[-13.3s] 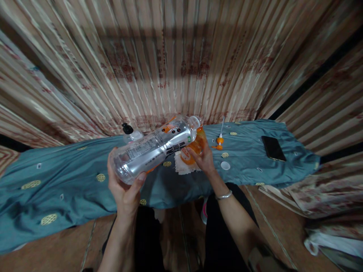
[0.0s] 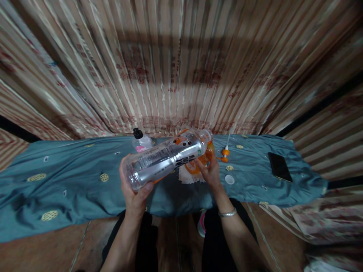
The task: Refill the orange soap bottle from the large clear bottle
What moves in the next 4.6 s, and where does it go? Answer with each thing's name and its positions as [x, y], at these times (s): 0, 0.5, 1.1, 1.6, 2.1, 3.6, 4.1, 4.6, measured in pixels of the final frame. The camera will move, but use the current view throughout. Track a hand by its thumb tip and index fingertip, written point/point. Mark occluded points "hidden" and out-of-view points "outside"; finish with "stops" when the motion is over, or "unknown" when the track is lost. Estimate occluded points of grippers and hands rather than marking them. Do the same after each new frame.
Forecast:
left hand: [151, 181]/[129, 156] [149, 180]/[128, 156] [145, 181]/[128, 159] [144, 180]/[128, 158] unknown

